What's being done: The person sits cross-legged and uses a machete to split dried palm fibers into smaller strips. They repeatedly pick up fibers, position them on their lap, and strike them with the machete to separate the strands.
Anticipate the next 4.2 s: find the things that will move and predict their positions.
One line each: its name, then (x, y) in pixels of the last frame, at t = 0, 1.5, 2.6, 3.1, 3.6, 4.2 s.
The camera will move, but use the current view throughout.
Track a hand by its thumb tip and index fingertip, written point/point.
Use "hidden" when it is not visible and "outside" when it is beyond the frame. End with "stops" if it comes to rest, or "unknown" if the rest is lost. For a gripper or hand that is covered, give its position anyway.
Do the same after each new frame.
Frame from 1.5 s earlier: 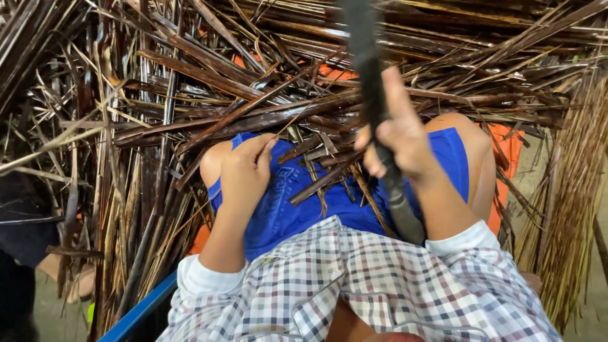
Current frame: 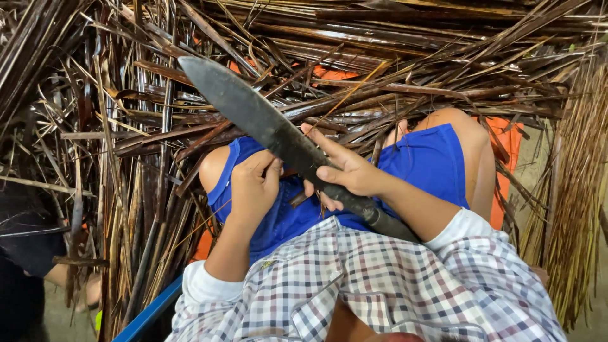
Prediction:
machete with dark handle: (296, 150) (362, 151) (362, 151) (349, 149) (364, 113) (383, 107)
thin dried palm leaf rib: (321, 119) (558, 163) hidden hidden hidden hidden
left hand: (279, 157)/(285, 163) (267, 137)/(284, 126) (366, 185)/(363, 178) (362, 182)/(355, 174) (325, 131)/(320, 119) (334, 35)/(344, 4)
right hand: (320, 172)/(308, 122) (569, 180)/(564, 161) (441, 101)/(443, 86) (340, 117)/(345, 118) (365, 108)/(365, 101) (379, 89)/(378, 88)

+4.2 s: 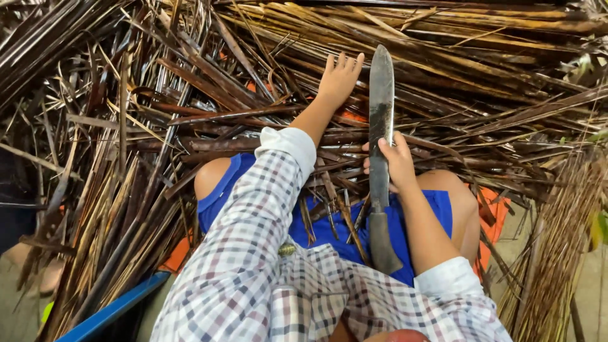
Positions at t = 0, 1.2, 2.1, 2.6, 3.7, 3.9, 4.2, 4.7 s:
machete with dark handle: (380, 158) (299, 199) (309, 195) (309, 192) (329, 179) (355, 175) (372, 166) (392, 165)
long brown palm leaflet with thin rib: hidden (402, 113) (388, 125) (405, 137) (374, 137) (385, 142) stops
left hand: (348, 80)/(363, 56) (310, 178)/(311, 172) (298, 181)/(313, 175) (304, 180)/(309, 189) (299, 191)/(305, 185) (292, 200)/(297, 194) (275, 207)/(282, 200) (254, 208)/(265, 202)
right hand: (380, 139)/(379, 137) (312, 190)/(316, 161) (317, 191)/(316, 161) (317, 192)/(312, 167) (337, 179)/(333, 155) (360, 171)/(356, 151) (373, 166)/(371, 151) (388, 159)/(390, 151)

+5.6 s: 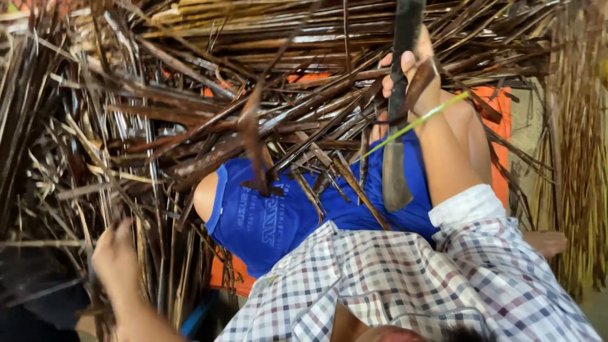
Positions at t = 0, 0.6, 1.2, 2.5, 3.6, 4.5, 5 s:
machete with dark handle: (402, 76) (286, 119) (334, 99) (383, 75) (348, 96) (330, 102) (341, 97)
long brown palm leaflet with thin rib: (275, 152) (307, 93) (308, 107) (294, 143) (311, 107) (311, 107) (307, 110)
left hand: (126, 228)/(133, 219) (288, 133)/(297, 138) (258, 169)/(270, 172) (192, 205)/(191, 204) (236, 189)/(243, 182) (273, 147)/(278, 142) (240, 177)/(246, 175)
right hand: (402, 52)/(414, 21) (307, 141)/(300, 89) (337, 108)/(322, 61) (385, 77)/(401, 28) (341, 96)/(339, 54) (335, 117)/(330, 74) (342, 107)/(337, 63)

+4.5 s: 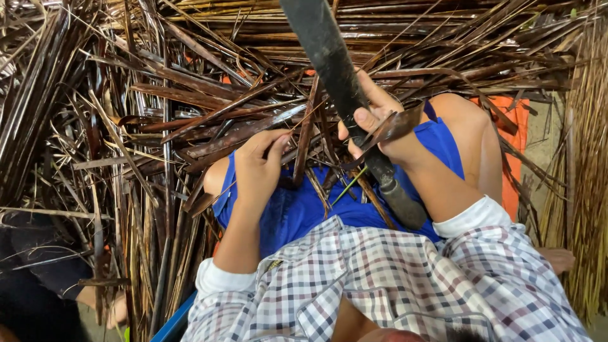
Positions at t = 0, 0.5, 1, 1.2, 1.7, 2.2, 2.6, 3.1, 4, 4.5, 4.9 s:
machete with dark handle: (348, 95) (359, 91) (372, 87) (378, 83) (345, 95) (346, 96) (367, 89) (378, 87) (333, 100) (355, 98) (356, 96)
long brown palm leaflet with thin rib: (328, 98) (323, 101) (312, 115) stops
left hand: (286, 135)/(291, 130) (250, 162)/(256, 161) (217, 193)/(225, 193) (207, 199)/(215, 198) (230, 189)/(233, 186) (228, 184)/(230, 180) (212, 191)/(217, 187) (210, 191)/(215, 187) (236, 182)/(239, 180) (217, 187)/(221, 184) (216, 188)/(222, 190)
right hand: (351, 110)/(350, 66) (359, 101)/(358, 56) (372, 93)/(371, 49) (377, 90)/(376, 47) (352, 116)/(346, 61) (346, 113)/(347, 62) (370, 103)/(370, 51) (377, 100)/(376, 43) (341, 119)/(333, 70) (358, 114)/(352, 64) (359, 114)/(350, 65)

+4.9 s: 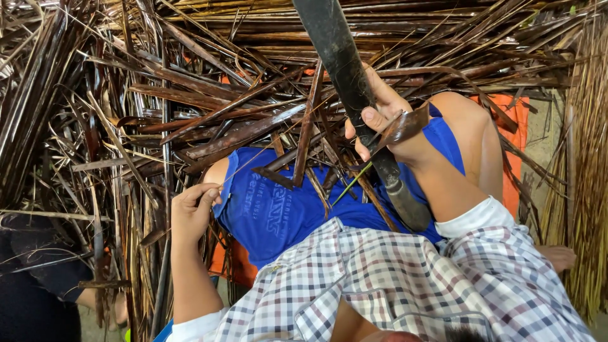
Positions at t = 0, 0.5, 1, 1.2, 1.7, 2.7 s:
machete with dark handle: (356, 95) (358, 94) (376, 89) (370, 93) (322, 103) (318, 108)
long brown palm leaflet with thin rib: (313, 110) (309, 112) (77, 221) (71, 227) (282, 131) (347, 86)
left hand: (216, 188)/(222, 190) (201, 196)/(207, 194) (80, 212)/(85, 218) (67, 219)/(76, 212) (258, 139)/(260, 137) (311, 114)/(321, 116)
right hand: (359, 113)/(350, 63) (361, 109)/(357, 57) (378, 98)/(389, 41) (375, 107)/(363, 80) (337, 131)/(329, 79) (341, 139)/(334, 87)

